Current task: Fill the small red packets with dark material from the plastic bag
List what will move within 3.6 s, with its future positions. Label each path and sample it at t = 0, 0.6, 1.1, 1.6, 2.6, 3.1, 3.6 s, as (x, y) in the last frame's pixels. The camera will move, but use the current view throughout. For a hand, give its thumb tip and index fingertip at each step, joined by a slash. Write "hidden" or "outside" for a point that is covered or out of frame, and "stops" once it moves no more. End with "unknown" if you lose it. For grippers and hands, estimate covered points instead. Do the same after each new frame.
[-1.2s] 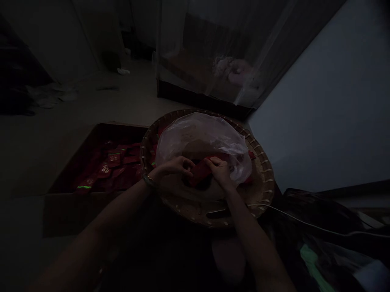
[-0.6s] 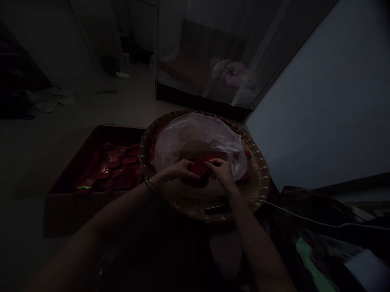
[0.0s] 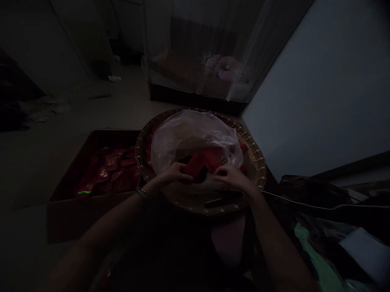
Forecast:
black corded heat sealer: (222, 200) (224, 173) (213, 166) (214, 166) (218, 165) (226, 164) (213, 167)
small red packet: (194, 166) (192, 165) (198, 175) (198, 176) (200, 173) (201, 192) (197, 191)
left hand: (193, 180)/(193, 174) (191, 179)/(193, 173) (196, 188)/(199, 185) (194, 189)/(199, 185) (192, 186)/(197, 181) (191, 190)/(190, 193) (192, 178)/(192, 175)
right hand: (213, 177)/(213, 176) (224, 184)/(220, 171) (210, 170)/(208, 165) (211, 172)/(210, 167) (218, 171)/(218, 163) (224, 169)/(225, 165) (212, 173)/(212, 165)

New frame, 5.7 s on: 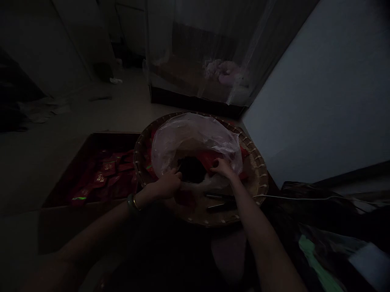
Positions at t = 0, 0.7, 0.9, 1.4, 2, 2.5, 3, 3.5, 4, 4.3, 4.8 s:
small red packet: (186, 198) (182, 205) stops
small red packet: (209, 162) (209, 163) (210, 163) (200, 159) (193, 171) (192, 168) (194, 167) (185, 166) (182, 162) stops
left hand: (177, 187)/(178, 189) (181, 200)/(178, 197) (189, 187)/(190, 183) (194, 162)/(195, 163) (192, 165)/(194, 167) (190, 160)/(192, 160) (192, 170)/(196, 157) (186, 169)/(189, 160) (184, 164)/(185, 154) stops
right hand: (211, 168)/(212, 162) (210, 168)/(213, 163) (210, 166)/(213, 164) (196, 164)/(200, 151) (199, 164)/(195, 161) (195, 164)/(194, 163) (197, 158)/(193, 163) (207, 153)/(201, 155) (196, 175)/(188, 167) (196, 174)/(190, 169) (197, 169)/(193, 164)

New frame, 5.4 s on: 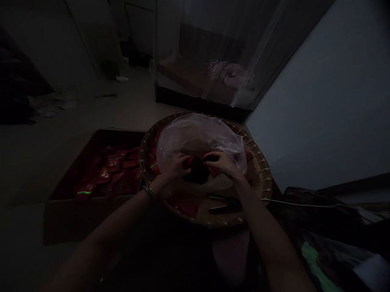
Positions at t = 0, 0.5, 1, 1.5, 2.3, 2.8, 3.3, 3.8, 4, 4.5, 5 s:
small red packet: (188, 164) (188, 164) (189, 163) (189, 164) (187, 163) (187, 163) (188, 163) (192, 164) (194, 166) (194, 166) (197, 167)
left hand: (191, 168)/(192, 158) (190, 169)/(192, 158) (191, 169)/(192, 159) (191, 169)/(192, 159) (189, 166)/(190, 156) (190, 167)/(190, 157) (190, 168)/(191, 158) (193, 172)/(193, 162) (194, 176)/(193, 170) (193, 176)/(193, 170) (193, 181)/(193, 174)
right hand: (205, 163)/(203, 158) (202, 161)/(200, 155) (199, 160)/(194, 155) (198, 167)/(195, 164) (204, 178)/(200, 172) (207, 173)/(202, 168) (201, 151)/(201, 151) (201, 159)/(199, 159) (199, 158)/(199, 159) (199, 160)/(202, 163) (204, 160)/(207, 165)

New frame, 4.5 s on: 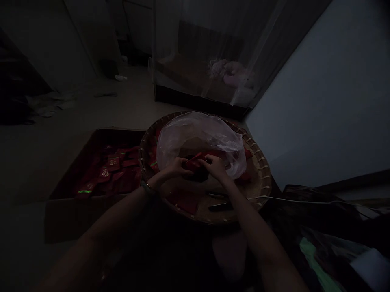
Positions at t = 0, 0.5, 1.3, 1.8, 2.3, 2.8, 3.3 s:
black corded heat sealer: (222, 202) (222, 202) (222, 202) (224, 192) (226, 182) (229, 173) (221, 168)
small red packet: (194, 164) (197, 165) (195, 162) (196, 164) (195, 168) (202, 170) (205, 175)
left hand: (193, 174)/(193, 168) (193, 179)/(193, 172) (198, 169)/(198, 168) (196, 171)/(198, 168) (194, 178)/(198, 172) (199, 177)/(198, 174) (202, 187)/(200, 183)
right hand: (199, 159)/(202, 161) (204, 158)/(206, 163) (214, 178)/(213, 179) unknown

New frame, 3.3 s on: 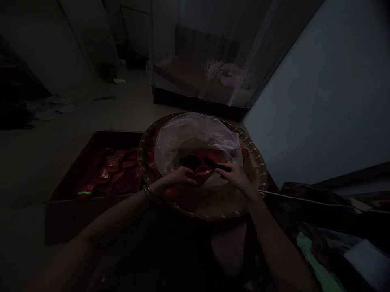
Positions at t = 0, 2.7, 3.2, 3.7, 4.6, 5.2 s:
black corded heat sealer: (218, 166) (219, 201) stops
small red packet: (202, 174) hidden (183, 193) stops
small red packet: hidden (209, 158) (198, 160) (194, 167) (195, 162) (194, 163)
right hand: (214, 169)/(214, 167) (215, 156)/(214, 155) (198, 158)/(197, 144) (199, 160)/(195, 157) (196, 157)/(194, 161) (196, 157)/(193, 162)

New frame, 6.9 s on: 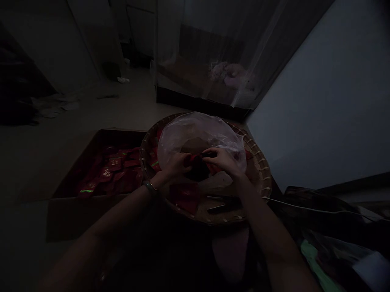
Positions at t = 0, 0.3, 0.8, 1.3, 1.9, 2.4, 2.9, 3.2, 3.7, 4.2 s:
black corded heat sealer: (223, 204) (223, 204) (223, 204) (223, 204) (223, 204) (223, 204) (222, 200) (223, 172) (216, 171) (220, 169)
small red packet: (190, 161) (191, 161) (191, 162) (196, 165) (197, 167) (199, 168) (193, 166) (201, 170) (203, 176) (205, 173)
left hand: (191, 167)/(194, 158) (191, 167)/(194, 159) (193, 168)/(193, 158) (194, 179)/(194, 170) (199, 177)/(199, 171) (201, 172)/(199, 171) (198, 173)/(196, 170) (206, 181)/(203, 176) (205, 190)/(203, 185) (203, 189)/(200, 185)
right hand: (204, 159)/(201, 154) (199, 158)/(195, 153) (197, 163)/(195, 162) (201, 161)/(203, 165) (204, 166)/(205, 165) (208, 172)/(208, 175) (223, 204)/(217, 193) (220, 177)/(218, 171) (213, 172)/(213, 169) (217, 172)/(216, 168)

